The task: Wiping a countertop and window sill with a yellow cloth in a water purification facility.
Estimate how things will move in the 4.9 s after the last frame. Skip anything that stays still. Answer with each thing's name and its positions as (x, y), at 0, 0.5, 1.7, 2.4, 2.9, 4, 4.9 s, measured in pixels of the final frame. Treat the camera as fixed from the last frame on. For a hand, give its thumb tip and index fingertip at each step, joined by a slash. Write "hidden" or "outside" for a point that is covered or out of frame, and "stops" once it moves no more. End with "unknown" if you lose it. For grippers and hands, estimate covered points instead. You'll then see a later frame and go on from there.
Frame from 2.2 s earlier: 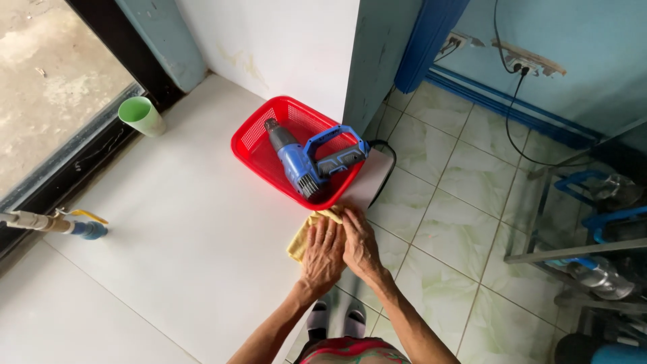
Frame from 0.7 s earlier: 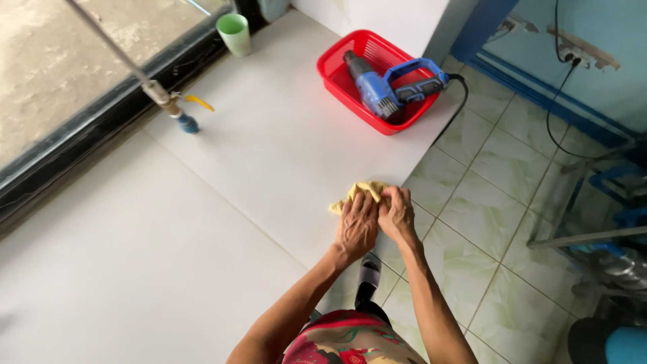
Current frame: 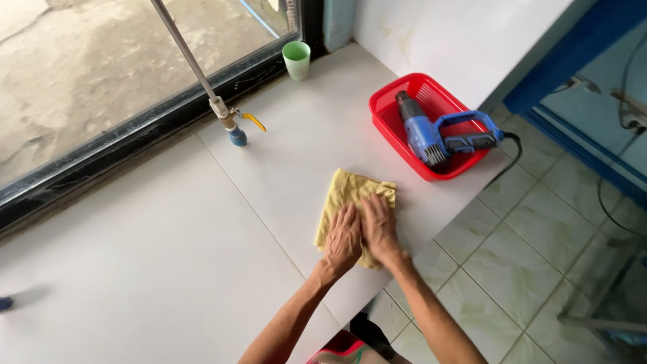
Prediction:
yellow cloth: (354, 207) (334, 146) (335, 262) (224, 159) (229, 191) (159, 274) (103, 160)
left hand: (354, 230)/(354, 207) (346, 167)/(340, 144) (353, 311)/(342, 281) (240, 185)/(221, 163) (248, 222)/(235, 203) (186, 315)/(159, 293) (118, 184)/(92, 165)
right hand: (367, 214)/(365, 196) (344, 155)/(340, 139) (344, 304)/(335, 272) (234, 171)/(220, 155) (246, 206)/(233, 194) (181, 289)/(161, 273) (115, 168)/(100, 156)

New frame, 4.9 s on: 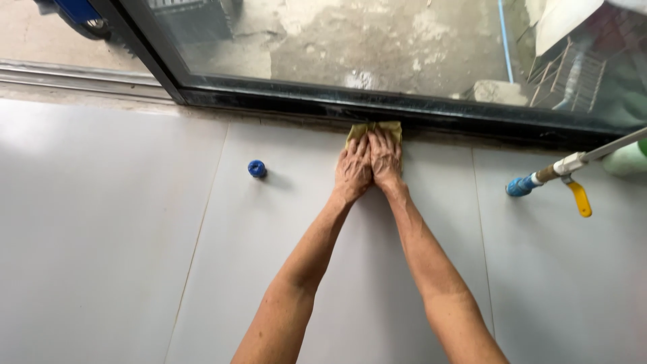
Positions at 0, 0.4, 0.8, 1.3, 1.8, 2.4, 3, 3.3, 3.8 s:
yellow cloth: (374, 135) (359, 165) (360, 132) (324, 143) (313, 122) (254, 279) (225, 264) (225, 191) (246, 144)
left hand: (372, 163)/(369, 136) (351, 212)/(349, 180) (355, 163)/(350, 134) (328, 184)/(322, 162) (314, 160)/(309, 132) (252, 341)/(244, 307) (212, 317)/(204, 280) (208, 231)/(206, 197) (232, 177)/(229, 147)
right hand: (372, 145)/(370, 129) (354, 190)/(352, 168) (357, 148)/(355, 128) (320, 168)/(316, 149) (308, 144)/(307, 126) (252, 309)/(246, 286) (214, 287)/(216, 259) (218, 210)/(222, 184) (241, 161)/(240, 137)

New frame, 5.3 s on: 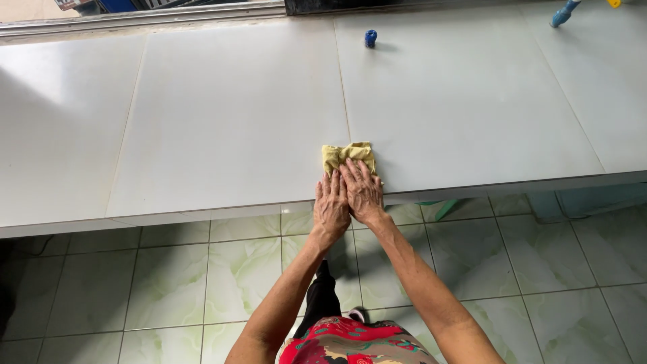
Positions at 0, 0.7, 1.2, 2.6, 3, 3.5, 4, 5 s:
yellow cloth: (348, 159) (328, 127) (315, 68) (324, 81) (354, 146) (382, 185) (421, 180) (546, 175)
left hand: (344, 203)/(341, 173) (326, 161)/(318, 138) (309, 93)/(304, 74) (323, 109)/(318, 86) (348, 185)/(347, 154) (354, 211)/(372, 189) (395, 208)/(418, 188) (517, 200)/(544, 180)
right hand: (346, 187)/(343, 167) (323, 146)/(319, 129) (311, 86)/(310, 68) (323, 98)/(318, 81) (351, 164)/(349, 149) (363, 205)/(378, 189) (403, 204)/(426, 193) (542, 195)/(551, 188)

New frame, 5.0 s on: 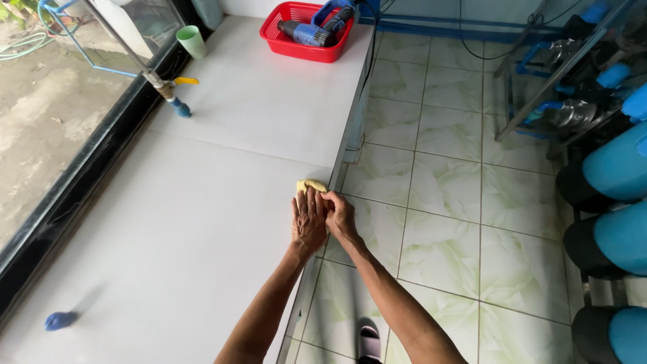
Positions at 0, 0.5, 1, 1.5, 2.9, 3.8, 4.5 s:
yellow cloth: (311, 188) (323, 142) (347, 93) (358, 67) (348, 144) (237, 243) (212, 340)
left hand: (322, 219)/(316, 191) (337, 175)/(328, 147) (355, 125)/(351, 98) (365, 95)/(362, 69) (356, 164)/(357, 151) (265, 262)/(251, 247) (228, 358)/(213, 356)
right hand: (327, 204)/(324, 195) (341, 153)/(336, 145) (356, 105)/(357, 98) (365, 85)/(371, 76) (349, 158)/(356, 149) (265, 238)/(258, 232) (220, 358)/(210, 354)

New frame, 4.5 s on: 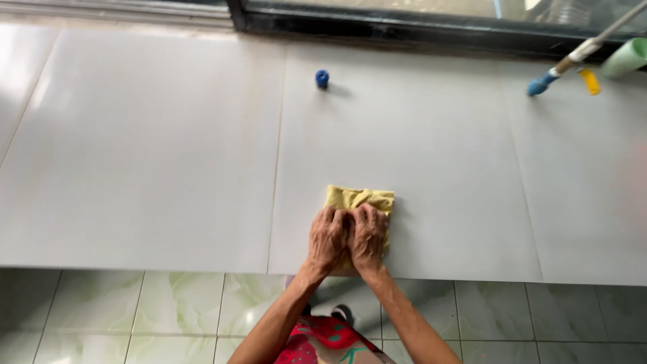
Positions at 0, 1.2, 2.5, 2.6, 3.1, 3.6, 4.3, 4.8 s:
yellow cloth: (360, 207) (316, 71) (261, 153) (263, 138) (278, 75) (275, 100) (281, 236) (314, 243)
left hand: (347, 225)/(346, 212) (297, 87)/(298, 73) (237, 151)/(235, 143) (241, 133)/(239, 126) (251, 71)/(246, 58) (261, 111)/(258, 103) (266, 252)/(270, 239) (296, 256)/(306, 247)
right hand: (349, 219)/(350, 210) (302, 93)/(300, 69) (238, 150)/(239, 143) (241, 132)/(243, 127) (260, 69)/(258, 60) (268, 111)/(266, 101) (270, 256)/(272, 245) (300, 261)/(306, 254)

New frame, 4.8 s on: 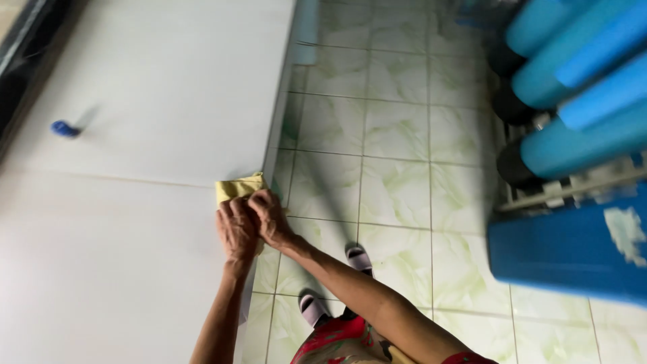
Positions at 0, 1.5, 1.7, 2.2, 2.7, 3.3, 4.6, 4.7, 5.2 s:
yellow cloth: (240, 192) (357, 151) (348, 132) (303, 137) (318, 92) (325, 43) outside outside outside
left hand: (249, 213)/(243, 201) (368, 164)/(363, 151) (346, 141)/(345, 132) (306, 131)/(302, 114) (311, 82)/(313, 45) (316, 34)/outside outside outside outside
right hand: (254, 209)/(249, 201) (365, 158)/(352, 153) (351, 140)/(340, 136) (306, 138)/(292, 137) (314, 96)/(303, 97) (318, 47)/(311, 47) outside outside outside

